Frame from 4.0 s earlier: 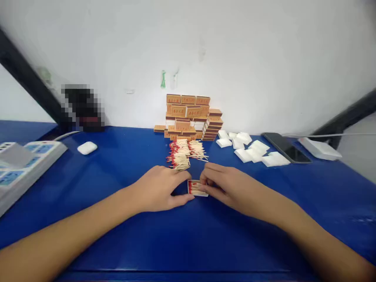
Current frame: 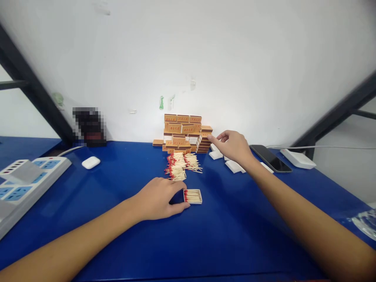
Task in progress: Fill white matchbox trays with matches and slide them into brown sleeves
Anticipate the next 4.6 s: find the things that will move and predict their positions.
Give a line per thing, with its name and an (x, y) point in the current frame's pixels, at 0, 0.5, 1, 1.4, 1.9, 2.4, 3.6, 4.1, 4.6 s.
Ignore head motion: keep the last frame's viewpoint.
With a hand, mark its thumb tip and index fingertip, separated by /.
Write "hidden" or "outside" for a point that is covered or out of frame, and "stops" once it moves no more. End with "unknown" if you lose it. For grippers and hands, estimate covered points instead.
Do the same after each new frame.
white matchbox tray: (193, 197) (194, 195) (182, 163) (183, 164) (184, 165) (184, 167) (180, 160) (188, 168) (196, 170)
brown matchbox sleeve: (206, 135) (212, 135) (201, 161) (200, 164) (202, 165) (203, 165) (209, 158) (186, 199) (186, 199)
left hand: (188, 204)/(186, 192) (189, 203)/(187, 191) (178, 174)/(177, 163) (179, 173)/(178, 159) (179, 172)/(178, 159) (180, 175)/(180, 163) (178, 168)/(175, 159) (188, 176)/(181, 165) (190, 208)/(181, 182)
right hand: (209, 137)/(218, 142) (214, 135)/(219, 143) (204, 167)/(209, 171) (204, 168)/(208, 172) (205, 170)/(210, 174) (211, 165)/(212, 174) (214, 154)/(218, 166) (195, 187)/(202, 186) (201, 177)/(199, 165)

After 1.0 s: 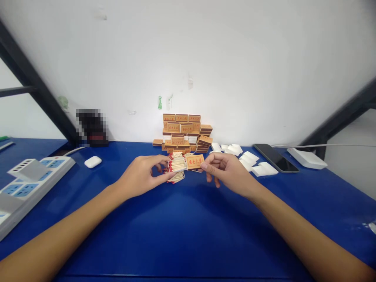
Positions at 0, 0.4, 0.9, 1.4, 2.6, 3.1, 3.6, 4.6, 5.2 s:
white matchbox tray: (178, 163) (178, 164) (179, 165) (179, 167) (175, 160) (183, 168) (191, 170) (196, 162) (194, 165)
brown matchbox sleeve: (195, 161) (194, 164) (196, 165) (196, 165) (203, 158) (180, 199) (180, 199) (178, 164) (176, 165)
left hand: (173, 174)/(173, 163) (174, 173)/(174, 159) (174, 172)/(174, 159) (174, 175)/(175, 163) (173, 168)/(170, 159) (182, 176)/(177, 165) (184, 209)/(177, 182) (174, 173)/(173, 160) (173, 173)/(172, 161)
right hand: (198, 167)/(204, 171) (198, 168)/(204, 172) (199, 170)/(206, 174) (204, 165)/(207, 174) (208, 154)/(213, 166) (190, 187)/(198, 187) (195, 177)/(194, 165) (199, 170)/(199, 157) (198, 174)/(198, 160)

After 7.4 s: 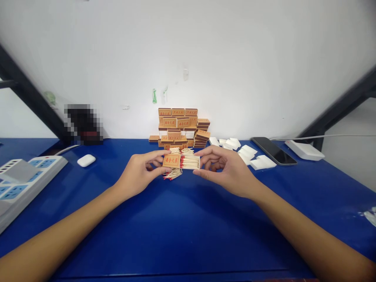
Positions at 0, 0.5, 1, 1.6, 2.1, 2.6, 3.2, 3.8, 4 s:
white matchbox tray: (190, 162) (189, 163) (190, 165) (175, 172) hidden hidden hidden hidden hidden
brown matchbox sleeve: (172, 161) (173, 163) (179, 165) (171, 168) (139, 135) (152, 135) stops
white matchbox tray: (215, 149) (215, 149) (215, 149) (215, 149) (215, 149) (215, 149) (215, 149) (214, 148) (212, 157)
left hand: (171, 170)/(170, 152) (173, 171)/(171, 152) (178, 173)/(176, 154) (178, 175)/(177, 160) (148, 136)/(138, 138) (153, 127)/(144, 138) (155, 136)/(147, 139) (159, 158)/(154, 158) (168, 164)/(163, 163)
right hand: (195, 172)/(195, 158) (192, 174)/(193, 158) (189, 176)/(188, 159) (182, 188)/(180, 162) (192, 172)/(191, 173) (197, 167)/(205, 176) (198, 167)/(199, 172) (215, 153)/(215, 153) (210, 157)/(210, 160)

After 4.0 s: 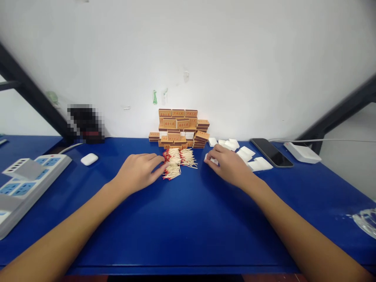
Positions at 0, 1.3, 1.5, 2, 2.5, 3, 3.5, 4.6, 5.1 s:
white matchbox tray: (210, 159) (181, 193) (181, 193) (181, 190) stops
small bunch of red-tipped matches: hidden hidden hidden (178, 160) (179, 184) (179, 191) stops
left hand: (167, 167)/(163, 165) (180, 201)/(173, 191) (180, 201)/(172, 191) (181, 197)/(173, 186) (180, 197)/(173, 186) (177, 196)/(172, 190) (176, 197)/(171, 190) (176, 195)/(171, 187) (176, 194)/(172, 186)
right hand: (208, 160)/(208, 162) (171, 170)/(170, 165) (171, 167)/(172, 166) (180, 161)/(180, 163) (182, 182)/(184, 185) (184, 190)/(181, 192) (183, 189)/(184, 192) (184, 187)/(187, 191) (189, 189)/(190, 192)

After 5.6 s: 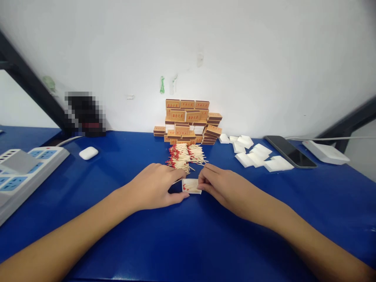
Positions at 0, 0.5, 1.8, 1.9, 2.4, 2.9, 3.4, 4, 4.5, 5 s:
white matchbox tray: (192, 186) (192, 186) (203, 225) (202, 224) (202, 223) (214, 248) (210, 234) (202, 215) (194, 196) (198, 196)
small bunch of red-tipped matches: (191, 188) (191, 188) (203, 231) (202, 230) (202, 229) (214, 255) (210, 238) (202, 218) (194, 200) hidden
few red-tipped matches: hidden hidden hidden hidden (191, 184) (187, 184) (183, 185) (199, 181) (194, 190) (195, 197)
left hand: (185, 193)/(180, 184) (185, 192)/(182, 181) (197, 246)/(185, 220) (196, 243)/(184, 218) (195, 243)/(186, 219) (203, 270)/(195, 242) (200, 252)/(190, 229) (195, 228)/(184, 213) (190, 206)/(181, 194) (188, 206)/(184, 194)
right hand: (202, 183)/(204, 189) (198, 184)/(195, 188) (185, 182)/(185, 184) (188, 185)/(189, 182) (195, 182)/(198, 185) (177, 198)/(181, 192) (186, 185)/(191, 180) (202, 181)/(207, 185) (203, 190)/(208, 197) (204, 195)/(203, 199)

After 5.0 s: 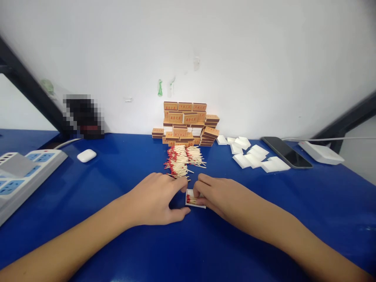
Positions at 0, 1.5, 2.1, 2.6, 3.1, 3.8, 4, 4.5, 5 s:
white matchbox tray: (196, 198) (210, 229) (193, 198) (201, 218) (210, 235) (208, 231) stops
red-tipped match: hidden (184, 185) (191, 199) hidden hidden hidden hidden hidden hidden
left hand: (187, 208)/(182, 195) (197, 243)/(190, 227) (188, 206)/(181, 197) (193, 231)/(185, 217) (198, 249)/(189, 232) (197, 246)/(189, 228) (197, 244)/(189, 228) (197, 243)/(190, 226) (197, 241)/(190, 224)
right hand: (202, 196)/(202, 201) (187, 184)/(190, 187) (196, 196)/(199, 198) (185, 187)/(179, 186) (179, 187)/(179, 188) (189, 181)/(191, 183) (189, 182)/(191, 178) (182, 180)/(186, 182) (189, 181)/(191, 182)

